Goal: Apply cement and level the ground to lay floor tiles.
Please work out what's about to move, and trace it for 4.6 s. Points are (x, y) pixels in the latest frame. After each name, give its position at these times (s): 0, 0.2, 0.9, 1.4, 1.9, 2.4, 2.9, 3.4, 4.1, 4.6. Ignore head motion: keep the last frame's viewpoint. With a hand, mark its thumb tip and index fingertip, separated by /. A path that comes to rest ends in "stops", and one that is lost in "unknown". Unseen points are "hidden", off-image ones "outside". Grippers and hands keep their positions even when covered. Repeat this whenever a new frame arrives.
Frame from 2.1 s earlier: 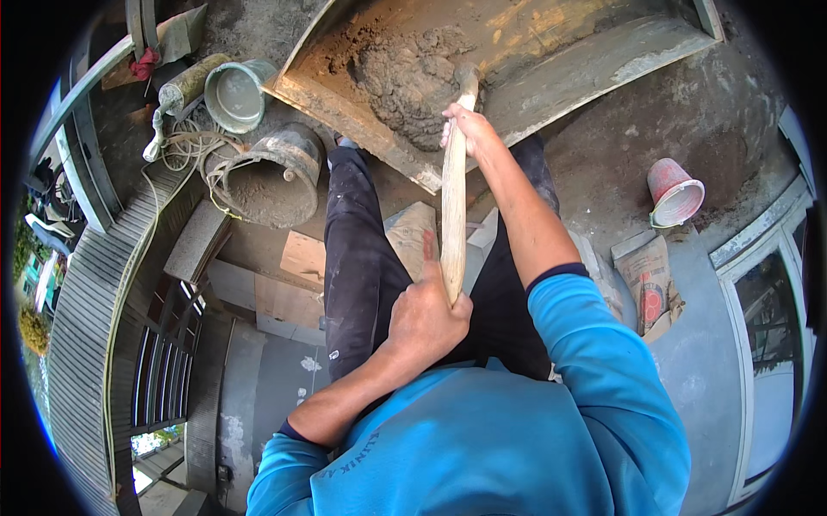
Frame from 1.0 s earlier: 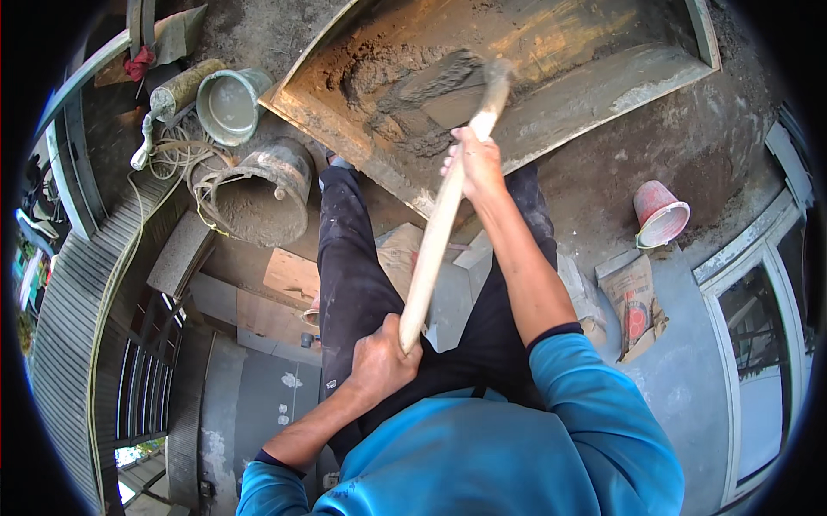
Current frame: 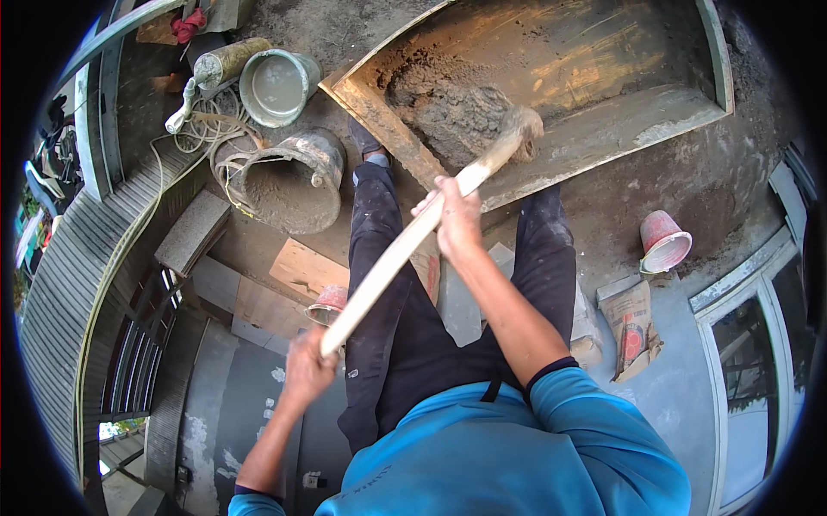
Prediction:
long wooden-handled hoe: (442, 206) (419, 202) (499, 162) (422, 138) (478, 195) (435, 223) (520, 198) (534, 179) (551, 199) (452, 314)
left hand: (335, 352)/(329, 333) (306, 290)/(304, 281) (443, 303)/(427, 292) (403, 262)/(381, 260) (455, 369)/(436, 355) (298, 308)/(297, 298) (477, 328)/(460, 316) (527, 288)/(507, 275) (584, 345)/(555, 329) outside/(429, 491)
right hand: (442, 178)/(444, 182) (390, 197)/(392, 197) (511, 97)/(511, 102) (425, 80)/(424, 86) (469, 139)/(462, 144) (412, 218)/(414, 217) (529, 139)/(526, 143) (529, 122)/(528, 127) (521, 124)/(526, 126) (462, 149)/(471, 148)

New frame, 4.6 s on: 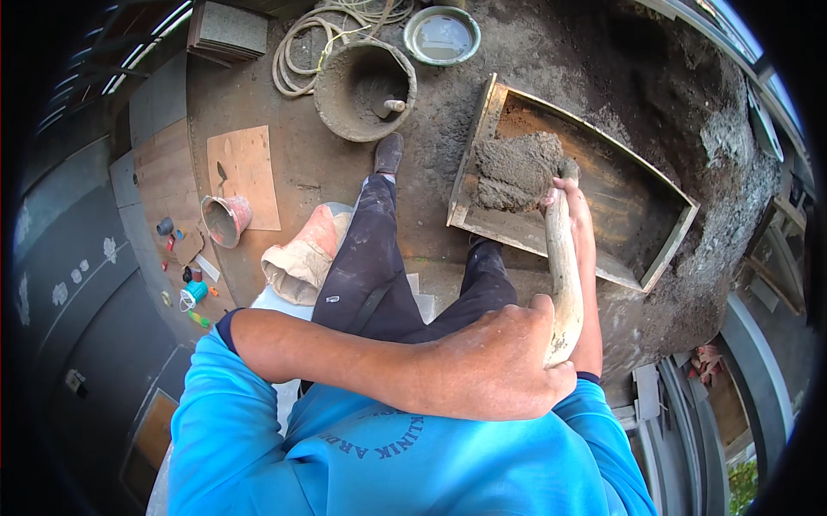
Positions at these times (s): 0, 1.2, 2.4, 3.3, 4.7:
long wooden-handled hoe: (560, 226) (329, 131) (512, 195) (552, 243) (336, 132)
left hand: (560, 368)/(527, 339) (225, 219)/(223, 208) (502, 265)/(493, 254) (599, 305)/(573, 297) (242, 217)/(244, 204)
right hand: (556, 179)/(559, 183) (316, 115)/(318, 116) (527, 158)/(522, 162) (542, 198)/(542, 203) (326, 109)/(331, 112)

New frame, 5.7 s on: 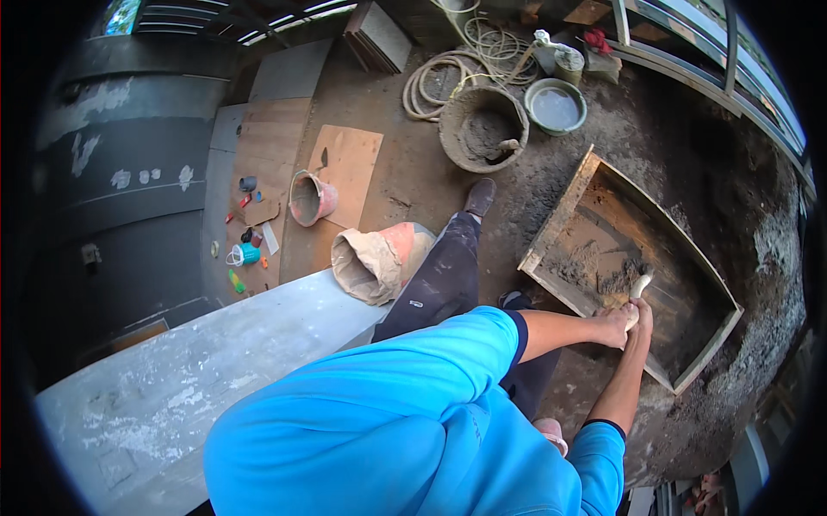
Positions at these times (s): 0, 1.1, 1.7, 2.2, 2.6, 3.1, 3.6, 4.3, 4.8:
large mortar-crusted bucket with yellow cord handle: (483, 129) (483, 129) (477, 138) (469, 130) (353, 97) (248, 118) (227, 136) (229, 126) (224, 119)
wooden-handled mortar trowel: (504, 147) (504, 147) (504, 147) (504, 147) (390, 92) (259, 102) (222, 134) (229, 125) (224, 120)
left hand: (622, 336)/(620, 308) (353, 198)/(353, 200) (466, 99)/(452, 86) (459, 131)/(454, 136) (317, 83)/(312, 100) (227, 111)/(225, 119) (195, 145)/(196, 148) (209, 131)/(210, 132) (209, 123)/(211, 121)
right hand: (632, 296)/(631, 298) (573, 316)/(577, 314) (521, 337)/(519, 339) (534, 320)/(527, 318) (554, 246)/(552, 254) (467, 115)/(474, 122) (329, 16)/(336, 16) outside (226, 49)/(227, 48)

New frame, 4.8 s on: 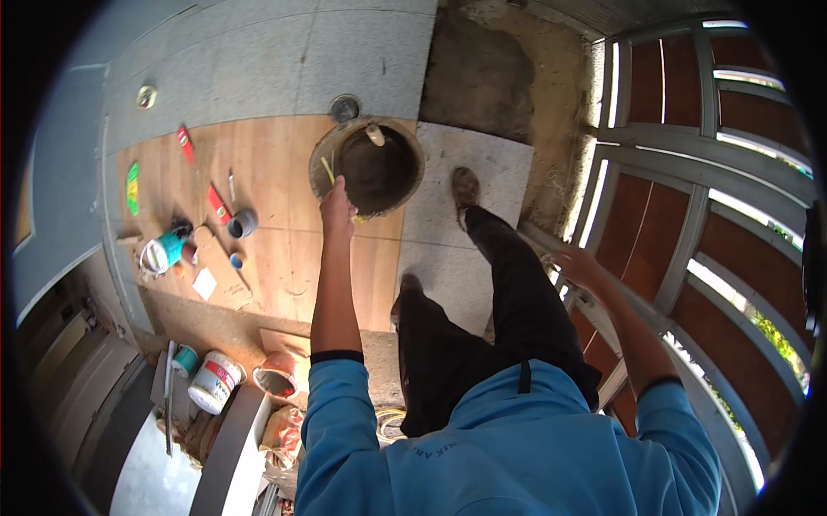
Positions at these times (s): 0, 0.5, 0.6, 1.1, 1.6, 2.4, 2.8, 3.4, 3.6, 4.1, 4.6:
large mortar-crusted bucket with yellow cord handle: (367, 168) (381, 150) (381, 153) (387, 149) (407, 138) (397, 132) stops
wooden-handled mortar trowel: (375, 135) (400, 122) (399, 124) (415, 131) (430, 131) (466, 96) (522, 44) (512, 33) (503, 54) (476, 36) (473, 27)
left hand: (342, 173)/(345, 190) (323, 163)/(333, 173) (320, 165)/(327, 174) (334, 160)/(339, 172) (370, 126)/(371, 139) (345, 115)/(345, 128) (347, 113)/(344, 124) stops
right hand: (560, 265)/(563, 264) (414, 158)/(419, 159) (399, 152)/(403, 150) (423, 130)/(425, 128) (442, 131)/(443, 126) (494, 98)/(497, 99) (532, 57)/(534, 57) (521, 48)/(526, 46) (509, 59)/(509, 65) (476, 39)/(479, 48) (479, 29)/(489, 37)

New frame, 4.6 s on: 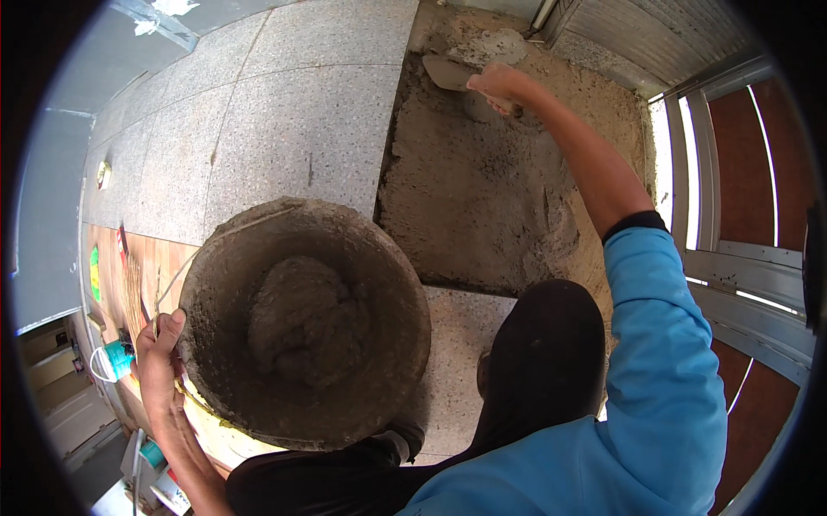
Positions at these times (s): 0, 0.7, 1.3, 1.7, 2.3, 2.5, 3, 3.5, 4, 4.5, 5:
large mortar-crusted bucket with yellow cord handle: (303, 323) (303, 325) (302, 325) (307, 322) (300, 325) (304, 323) (299, 320) (311, 320) (325, 348) (332, 325) (335, 320)
wooden-handled mortar trowel: (463, 80) (463, 100) (493, 133) (484, 117) (550, 129) (565, 135) (572, 149) (375, 263) (342, 293) (404, 333) (575, 168)
right hand: (470, 80)/(489, 95) (457, 111)/(461, 123) (485, 129)/(482, 142) (471, 129)/(477, 138) (547, 136)/(542, 144) (562, 141)/(557, 149) (571, 158)/(566, 165) (434, 263)/(440, 256) (383, 303)/(380, 293) (423, 343)/(438, 340) (574, 189)/(567, 191)

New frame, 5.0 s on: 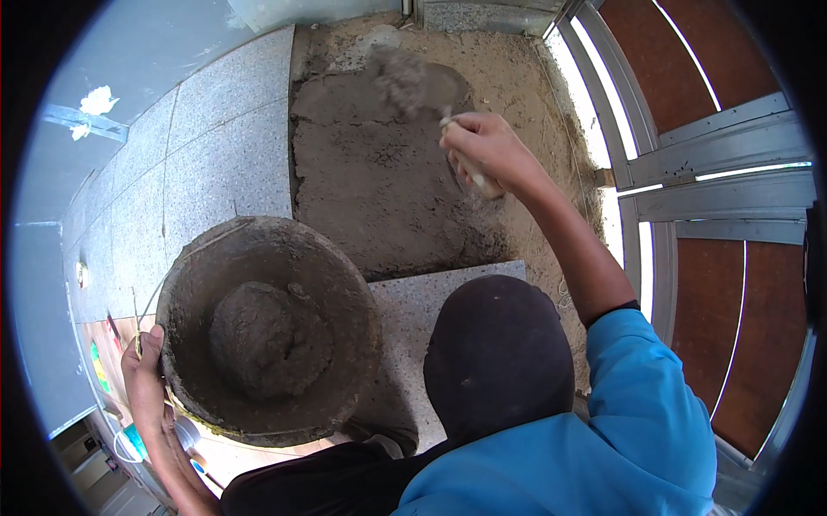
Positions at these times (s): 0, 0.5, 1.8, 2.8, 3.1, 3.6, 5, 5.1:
large mortar-crusted bucket with yellow cord handle: (267, 329) (267, 331) (271, 332) (267, 329) (267, 326) (262, 334) (270, 356) (271, 353)
wooden-handled mortar trowel: (442, 119) (477, 90) (323, 341) (478, 131) (490, 90) (489, 154) (300, 319) (309, 328)
left hand: (153, 325)/(165, 332) (151, 330)/(163, 332) (164, 311)/(173, 319) (148, 325)/(159, 323) (146, 319)/(158, 317) (142, 326)/(153, 320) (154, 317)/(161, 317) (158, 313)/(164, 313)
right hand: (445, 138)/(446, 144) (470, 109)/(476, 115) (350, 338)/(364, 326) (474, 179)/(482, 175) (503, 116)/(508, 116) (519, 178)/(518, 165) (327, 312)/(331, 301) (331, 318)/(337, 306)

